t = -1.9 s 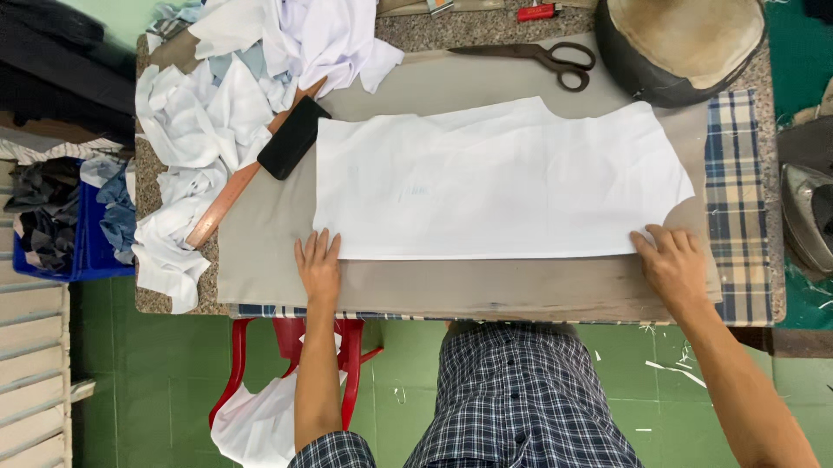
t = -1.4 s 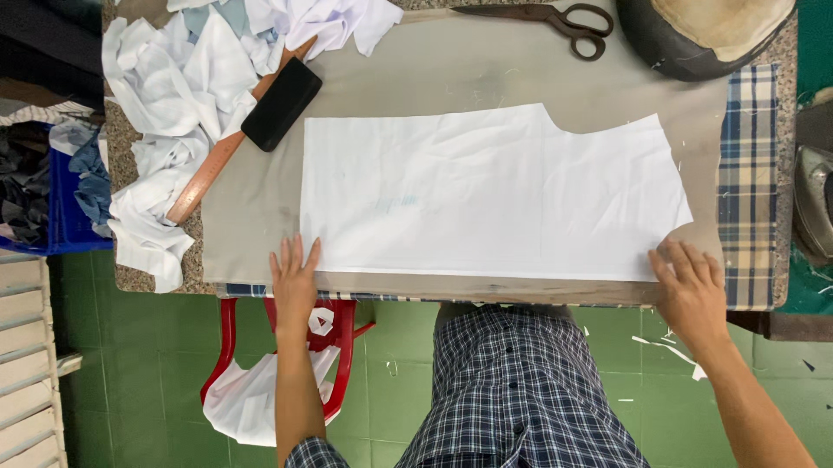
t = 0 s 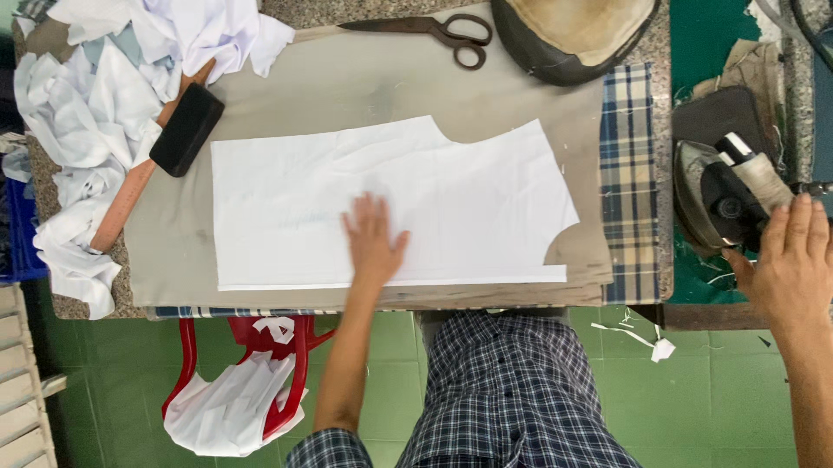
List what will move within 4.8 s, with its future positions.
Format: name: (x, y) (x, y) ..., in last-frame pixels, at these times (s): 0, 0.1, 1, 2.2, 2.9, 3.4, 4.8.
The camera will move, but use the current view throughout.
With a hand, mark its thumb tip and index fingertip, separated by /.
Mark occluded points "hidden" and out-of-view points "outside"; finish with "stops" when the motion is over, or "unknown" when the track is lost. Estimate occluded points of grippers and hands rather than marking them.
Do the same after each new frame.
steam iron: (725, 195) (725, 195) (566, 207) (289, 185) (480, 199) (436, 205) (299, 163)
black rectangular block: (187, 130) (187, 130) (187, 130) (187, 130) (181, 167) (261, 225) (215, 197)
left hand: (406, 230)/(382, 196) (489, 238)/(466, 200) (336, 242)/(305, 219) (199, 201)/(162, 189) (190, 181)/(156, 161) (268, 242)/(244, 219) (224, 207)/(208, 180)
right hand: (723, 247)/(783, 206) (745, 245)/(778, 207) (533, 228)/(538, 186) (185, 188)/(207, 171) (423, 182)/(452, 168) (367, 217)/(385, 189) (212, 138)/(239, 136)

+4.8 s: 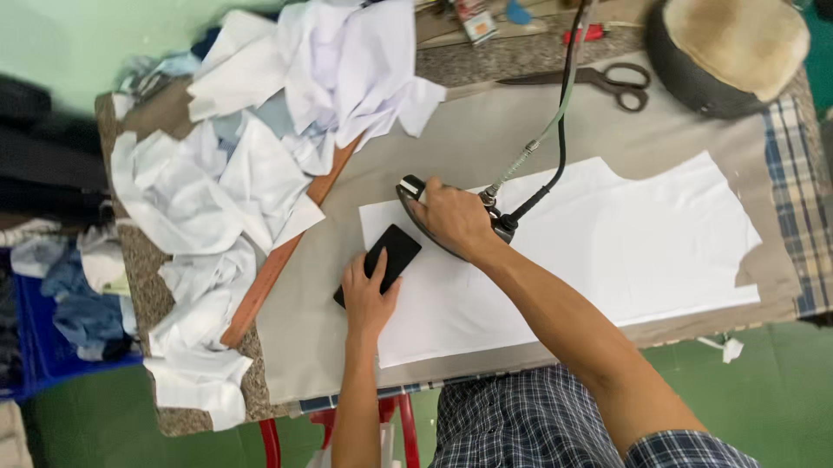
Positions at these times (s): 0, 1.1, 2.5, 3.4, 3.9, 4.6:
steam iron: (450, 218) (677, 231) (516, 317) (814, 181) (801, 183) (698, 278)
black rectangular block: (377, 266) (452, 237) (326, 324) (723, 257) (459, 248) (471, 286)
left hand: (399, 276)/(387, 250) (474, 251)/(470, 225) (349, 334)/(318, 325) (738, 280)/(763, 246) (483, 257)/(467, 237) (494, 307)/(486, 261)
right hand: (412, 206)/(435, 200) (643, 230)/(658, 213) (476, 328)/(492, 309) (784, 159)/(795, 160) (779, 164)/(795, 159) (669, 314)/(668, 285)

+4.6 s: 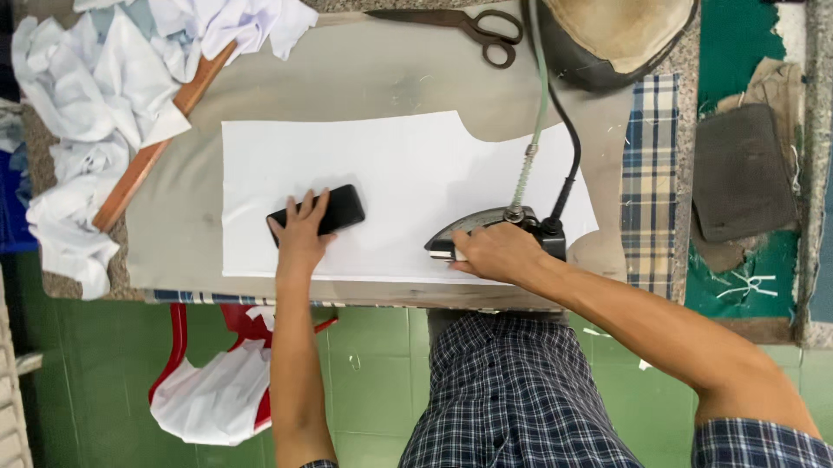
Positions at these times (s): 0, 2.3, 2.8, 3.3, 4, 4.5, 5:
steam iron: (495, 242) (709, 177) (326, 183) (308, 138) (527, 180) (622, 203) (731, 197)
black rectangular block: (316, 216) (328, 198) (196, 215) (212, 184) (252, 148) (506, 190) (545, 152)
left hand: (331, 239)/(328, 193) (343, 213)/(327, 184) (211, 206)/(179, 203) (235, 190)/(204, 167) (272, 168)/(251, 133) (507, 217)/(514, 175) (549, 181)/(548, 143)
right hand: (454, 269)/(469, 244) (665, 158)/(693, 132) (247, 185)/(261, 159) (222, 115)/(253, 110) (501, 131)/(533, 144) (636, 173)/(661, 182) (759, 158)/(791, 171)

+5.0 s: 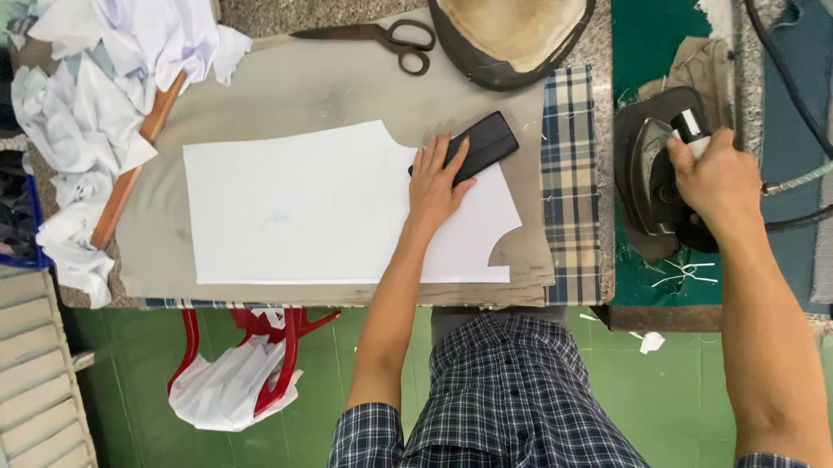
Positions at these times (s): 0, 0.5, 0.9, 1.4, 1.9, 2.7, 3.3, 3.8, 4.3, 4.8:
black rectangular block: (465, 151) (413, 142) (413, 142) (413, 142) (413, 142) (413, 142) (413, 142) (410, 141) (364, 145) (346, 156)
left hand: (472, 179)/(463, 142) (346, 244)/(323, 218) (202, 277)/(190, 258) (217, 289)/(203, 278) (216, 287)/(217, 280) (211, 269)/(209, 269) (358, 294)/(328, 270) (435, 196)/(411, 167) (373, 175)/(358, 145) (417, 351)/(402, 324)
right hand: (674, 141)/(714, 152) (471, 262)/(483, 216) (436, 260)/(445, 219) (476, 284)/(471, 268) (502, 287)/(484, 276) (487, 265)/(489, 261) (621, 212)/(622, 194) (670, 158)/(710, 153) (673, 159)/(716, 150) (667, 161)/(707, 125)

